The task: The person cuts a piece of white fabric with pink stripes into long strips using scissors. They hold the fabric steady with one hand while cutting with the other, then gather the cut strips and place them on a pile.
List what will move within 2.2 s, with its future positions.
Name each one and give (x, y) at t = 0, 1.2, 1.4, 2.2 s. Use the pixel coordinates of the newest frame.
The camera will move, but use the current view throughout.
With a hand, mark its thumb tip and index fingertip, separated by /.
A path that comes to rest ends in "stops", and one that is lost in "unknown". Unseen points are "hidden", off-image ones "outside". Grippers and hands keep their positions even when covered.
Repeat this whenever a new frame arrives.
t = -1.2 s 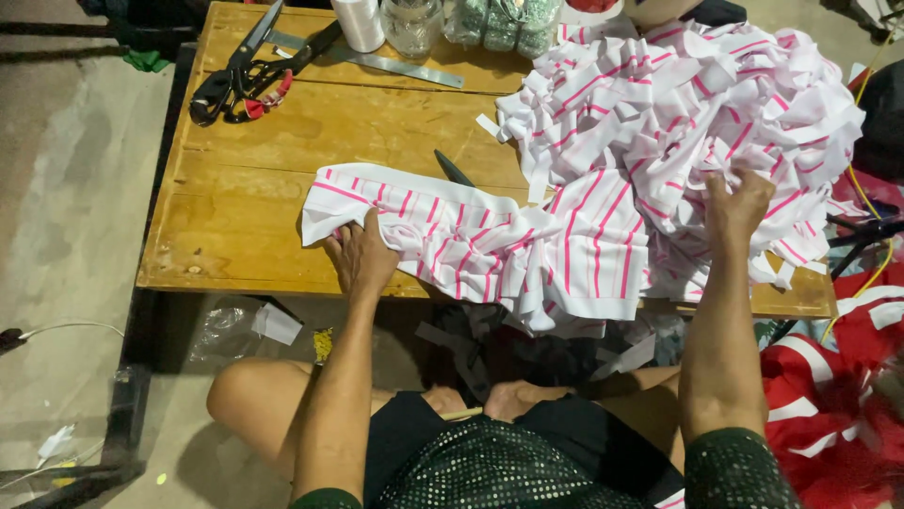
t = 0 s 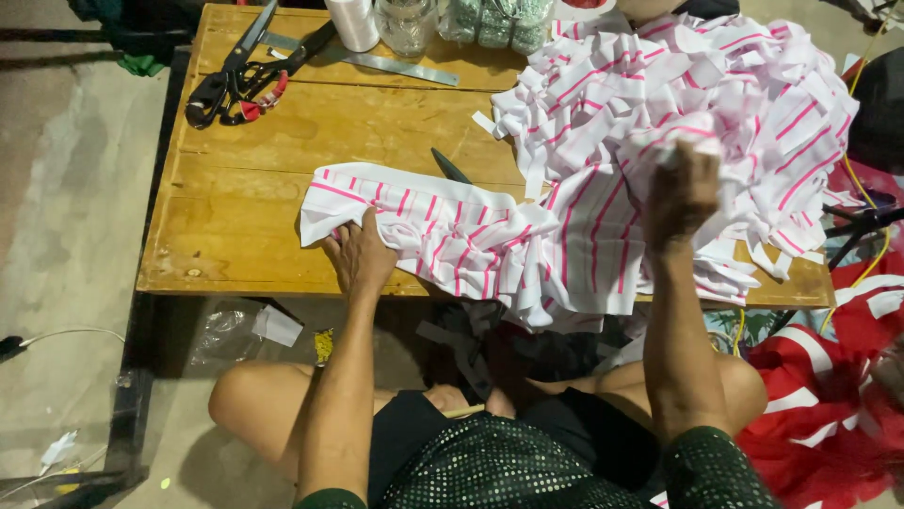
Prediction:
bunch of white fabric strips with pink stripes: (424, 230) (417, 232) (406, 225) (384, 236)
white fabric piece with pink stripes: (675, 158) (655, 201) stops
dark-bladed scissors: (453, 170) (453, 170) (453, 170) (467, 187)
left hand: (383, 239)/(373, 209) (381, 246)/(368, 227) (443, 275)/(413, 218) (334, 243)/(327, 233)
right hand: (680, 149)/(675, 143) (486, 246)/(501, 202) (442, 238)/(453, 227) (488, 230)/(483, 210)

